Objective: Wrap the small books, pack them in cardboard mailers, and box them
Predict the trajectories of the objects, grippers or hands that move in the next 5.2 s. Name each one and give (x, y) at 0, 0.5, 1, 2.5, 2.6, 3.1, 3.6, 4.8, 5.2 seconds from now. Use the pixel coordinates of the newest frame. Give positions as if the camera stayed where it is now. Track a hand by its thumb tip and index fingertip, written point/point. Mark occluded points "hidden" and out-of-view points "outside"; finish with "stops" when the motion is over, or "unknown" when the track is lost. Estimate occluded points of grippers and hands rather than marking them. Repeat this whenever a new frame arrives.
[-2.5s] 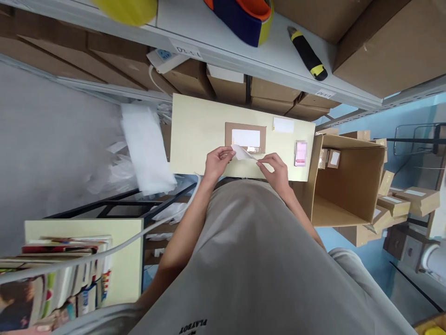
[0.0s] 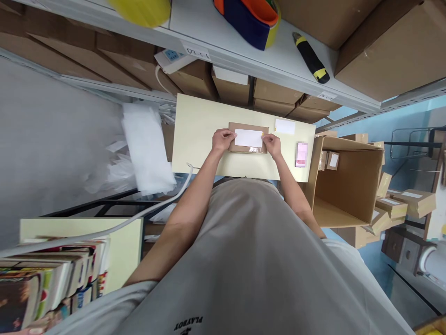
white shipping label: (248, 138) (248, 138) (248, 138) (247, 138) (247, 138) (249, 139) (248, 137) (261, 151) (263, 169)
small cardboard mailer box: (248, 138) (248, 138) (248, 138) (248, 138) (248, 138) (248, 138) (248, 138) (264, 153) (264, 171)
left hand: (236, 135)/(234, 135) (236, 135)/(234, 135) (235, 135)/(234, 135) (233, 132)/(226, 129) (233, 133)/(230, 128) (243, 145)/(240, 132) (250, 146)/(251, 134) (244, 154)/(240, 149) (248, 171)/(242, 165)
right hand: (261, 135)/(262, 139) (260, 134)/(262, 139) (260, 134)/(261, 139) (262, 136)/(263, 134) (262, 137)/(262, 135) (253, 143)/(260, 133) (250, 145)/(251, 134) (282, 160)/(282, 151) (281, 180)/(284, 172)

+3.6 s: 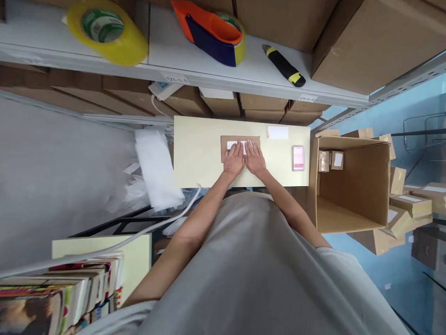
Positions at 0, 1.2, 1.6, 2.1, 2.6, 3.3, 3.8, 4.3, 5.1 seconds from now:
white shipping label: (242, 147) (255, 159) (260, 177) (273, 178) (352, 185) (312, 193) (309, 175) hidden hidden
small cardboard mailer box: (240, 148) (256, 161) (261, 178) (274, 181) (347, 183) (310, 188) (309, 175) hidden hidden
left hand: (243, 156)/(244, 143) (236, 165)/(233, 160) (244, 180)/(239, 174) (257, 178)/(254, 171) (344, 187)/(344, 184) (308, 190)/(307, 185) (312, 191)/(310, 189) (316, 203)/(323, 200) (75, 305)/(85, 283)
right hand: (244, 154)/(244, 143) (275, 166)/(276, 157) (279, 186)/(282, 177) (290, 186)/(288, 183) (350, 202)/(339, 203) (312, 201)/(304, 200) unknown

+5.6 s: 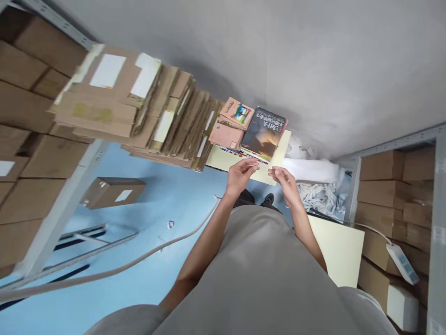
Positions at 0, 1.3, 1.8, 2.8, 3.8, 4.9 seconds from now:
small pink book with tree cover: (237, 113) (231, 111) (227, 110) (365, 327) outside outside
left hand: (259, 166)/(256, 160) (218, 137)/(209, 132) (220, 123)/(221, 119) (352, 323)/(345, 313) outside/(360, 323) outside
right hand: (274, 169)/(271, 169) (239, 127)/(241, 114) (233, 117)/(235, 125) (343, 313)/(340, 296) outside outside

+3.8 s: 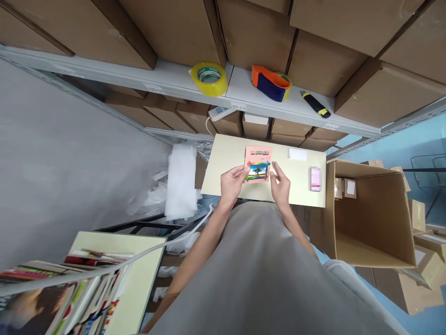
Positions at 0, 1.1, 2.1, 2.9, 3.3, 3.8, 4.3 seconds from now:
small pink book with tree cover: (258, 165) (265, 169) (325, 196) (258, 160) (256, 165) (261, 170) (256, 175)
left hand: (251, 168)/(249, 166) (255, 173)/(254, 171) (316, 183)/(313, 180) (250, 165)/(250, 165) (259, 171)/(258, 168) (254, 172)/(252, 168) (248, 178)/(239, 180)
right hand: (271, 170)/(268, 164) (273, 170)/(274, 163) (327, 200)/(316, 194) (267, 163)/(263, 161) (260, 169)/(260, 164) (268, 174)/(267, 171) (267, 178)/(264, 168)

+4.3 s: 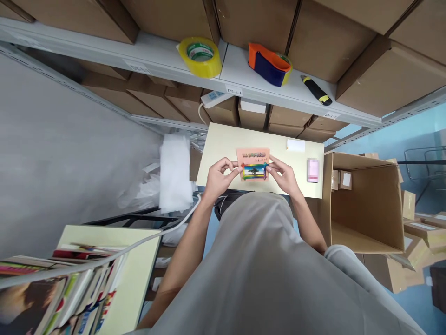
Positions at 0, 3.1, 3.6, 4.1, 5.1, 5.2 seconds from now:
small pink book with tree cover: (253, 164) (220, 141) stops
thin white foam wrapping sheet: hidden hidden hidden (143, 196) (142, 171) (152, 165)
left hand: (245, 168)/(235, 169) (189, 165)/(188, 163) unknown
right hand: (265, 167)/(261, 158) (206, 160)/(210, 161) (150, 181)/(157, 182) (155, 189)/(164, 192) (139, 167)/(150, 169) (147, 161)/(158, 164)

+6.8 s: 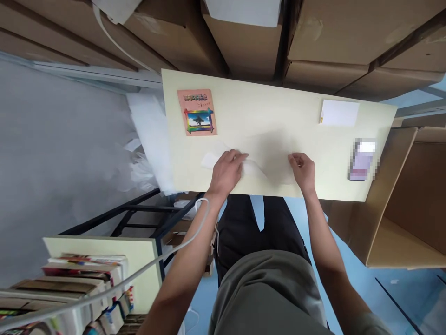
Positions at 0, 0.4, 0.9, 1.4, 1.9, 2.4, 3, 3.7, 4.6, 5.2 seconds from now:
small pink book with tree cover: (197, 113) (197, 113) (197, 113) (197, 113) (197, 113) (197, 113) (198, 112) (292, 163) (292, 156) (288, 155)
thin white foam wrapping sheet: (254, 157) (261, 159) (269, 156) (270, 157) (267, 155) (267, 155) (267, 155) (267, 155) (263, 157) (264, 153)
left hand: (238, 164)/(249, 156) (236, 175)/(240, 176) (244, 178)/(249, 178) (264, 160)/(259, 140) (239, 154)/(245, 142) (244, 164)/(246, 146) (206, 128)/(182, 115) (286, 166)/(278, 165) (280, 159)/(278, 160) (274, 160)/(273, 154)
right hand: (289, 154)/(289, 158) (307, 155)/(304, 159) (314, 159)/(314, 160) (264, 158)/(274, 140) (270, 157)/(281, 140) (270, 156)/(281, 139) (268, 155)/(279, 139) (301, 168)/(295, 163) (310, 162)/(307, 164) (307, 162)/(307, 161)

